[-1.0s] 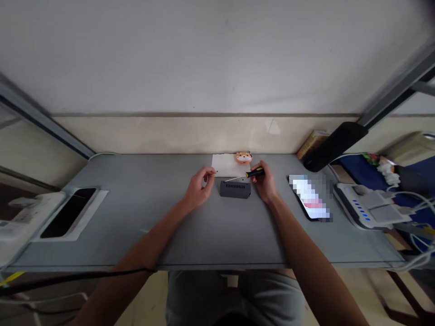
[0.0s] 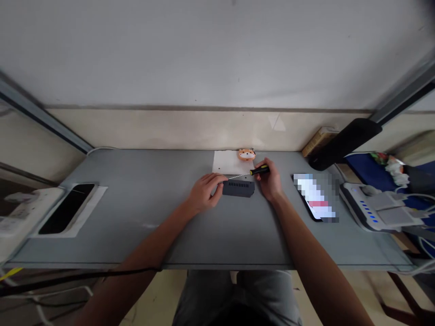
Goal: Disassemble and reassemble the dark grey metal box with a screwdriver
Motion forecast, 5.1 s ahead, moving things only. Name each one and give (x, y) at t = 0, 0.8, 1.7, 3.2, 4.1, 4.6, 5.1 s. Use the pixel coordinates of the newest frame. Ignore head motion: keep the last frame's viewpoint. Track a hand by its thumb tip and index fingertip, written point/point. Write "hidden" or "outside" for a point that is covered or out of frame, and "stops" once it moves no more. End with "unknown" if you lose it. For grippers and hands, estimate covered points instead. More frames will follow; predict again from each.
black and yellow screwdriver: (256, 171) (273, 170) (274, 171) (274, 171) (249, 167) (242, 170) (261, 164)
left hand: (220, 184)/(228, 183) (218, 184)/(226, 185) (245, 191)/(250, 182) (246, 189)/(250, 181) (242, 190)/(248, 184) (213, 183)/(216, 177) (231, 186)/(232, 181)
right hand: (264, 155)/(259, 167) (284, 154)/(275, 165) (281, 153)/(278, 165) (280, 152)/(278, 165) (253, 158)/(245, 165) (247, 162)/(238, 169) (273, 152)/(260, 162)

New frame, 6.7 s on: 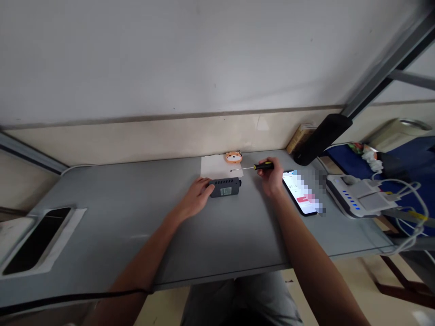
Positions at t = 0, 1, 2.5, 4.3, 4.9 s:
left hand: (213, 184)/(217, 192) (231, 192)/(236, 181) (206, 185)/(218, 177) (215, 191)/(220, 182) (224, 194)/(233, 187)

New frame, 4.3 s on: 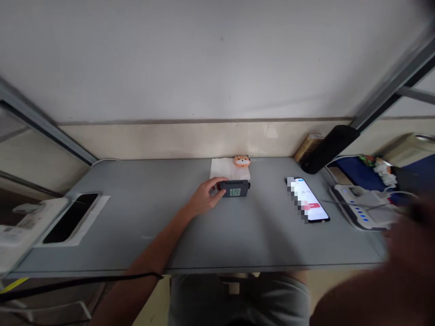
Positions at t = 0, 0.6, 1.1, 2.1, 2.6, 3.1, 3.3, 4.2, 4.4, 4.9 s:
black and yellow screwdriver: hidden (265, 167) (269, 168) (261, 159) (263, 158) (258, 162) (250, 164) (249, 166) stops
left hand: (223, 191)/(228, 183) (231, 194)/(240, 188) (235, 192)/(242, 189) (234, 192)/(243, 189) (235, 192)/(240, 185) (213, 170)/(215, 170) (215, 173)/(216, 175) (220, 185)/(226, 188) stops

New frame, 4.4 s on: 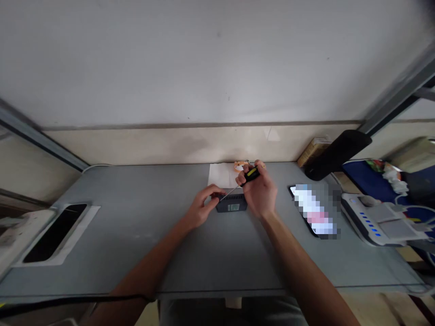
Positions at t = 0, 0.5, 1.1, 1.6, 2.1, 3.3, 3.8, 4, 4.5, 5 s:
black and yellow screwdriver: (249, 177) (247, 177) (251, 175) (257, 177) (258, 176) (264, 178) (266, 189) (256, 203) (244, 212) (246, 212)
left hand: (219, 196)/(225, 197) (216, 193)/(223, 196) (222, 196)/(223, 198) (210, 180)/(211, 183) (212, 182)/(213, 185) (233, 196)/(234, 191) (229, 193)/(233, 194) stops
right hand: (257, 163)/(257, 167) (255, 163)/(255, 168) (260, 162)/(260, 168) (265, 163)/(266, 168) (264, 164)/(264, 169) (267, 158)/(265, 169) (269, 168)/(267, 185) (256, 183)/(256, 200) (247, 204)/(244, 221) (252, 201)/(246, 215)

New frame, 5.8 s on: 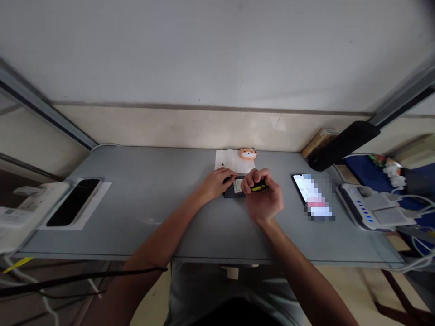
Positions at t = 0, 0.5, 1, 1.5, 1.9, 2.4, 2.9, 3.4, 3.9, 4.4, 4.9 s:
dark grey metal box: (237, 187) (236, 188) (236, 188) (241, 185) stops
black and yellow screwdriver: (258, 186) (256, 189) (255, 186) (279, 180) (283, 159) (265, 165) (265, 167) (263, 169) (249, 157) (251, 151) (254, 151)
left hand: (234, 177)/(238, 178) (234, 176)/(238, 178) (234, 177)/(238, 179) (234, 196)/(242, 181) (236, 173)/(235, 184) (231, 173)/(234, 176) stops
right hand: (267, 176)/(258, 186) (267, 177)/(258, 188) (266, 177)/(255, 188) (284, 161)/(284, 169) (309, 138)/(286, 153) (283, 143)/(267, 162) (280, 146)/(266, 163) (278, 150)/(263, 166) (244, 145)/(249, 151) (269, 133)/(257, 137) (269, 134)/(257, 142)

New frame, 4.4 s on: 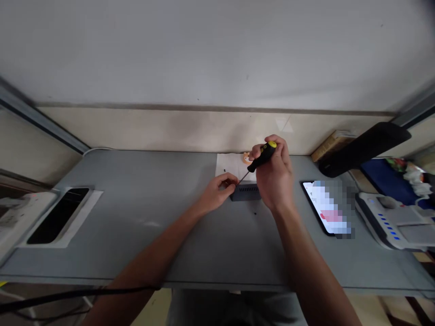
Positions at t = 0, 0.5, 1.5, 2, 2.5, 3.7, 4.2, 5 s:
black and yellow screwdriver: (259, 160) (262, 160) (262, 162) (270, 163) (273, 165) stops
right hand: (283, 140)/(267, 144) (282, 141)/(266, 149) (280, 145)/(271, 153) (293, 141)/(274, 159) (296, 143)/(276, 162) (297, 145)/(276, 168) (288, 149)/(274, 168) (294, 145)/(280, 166)

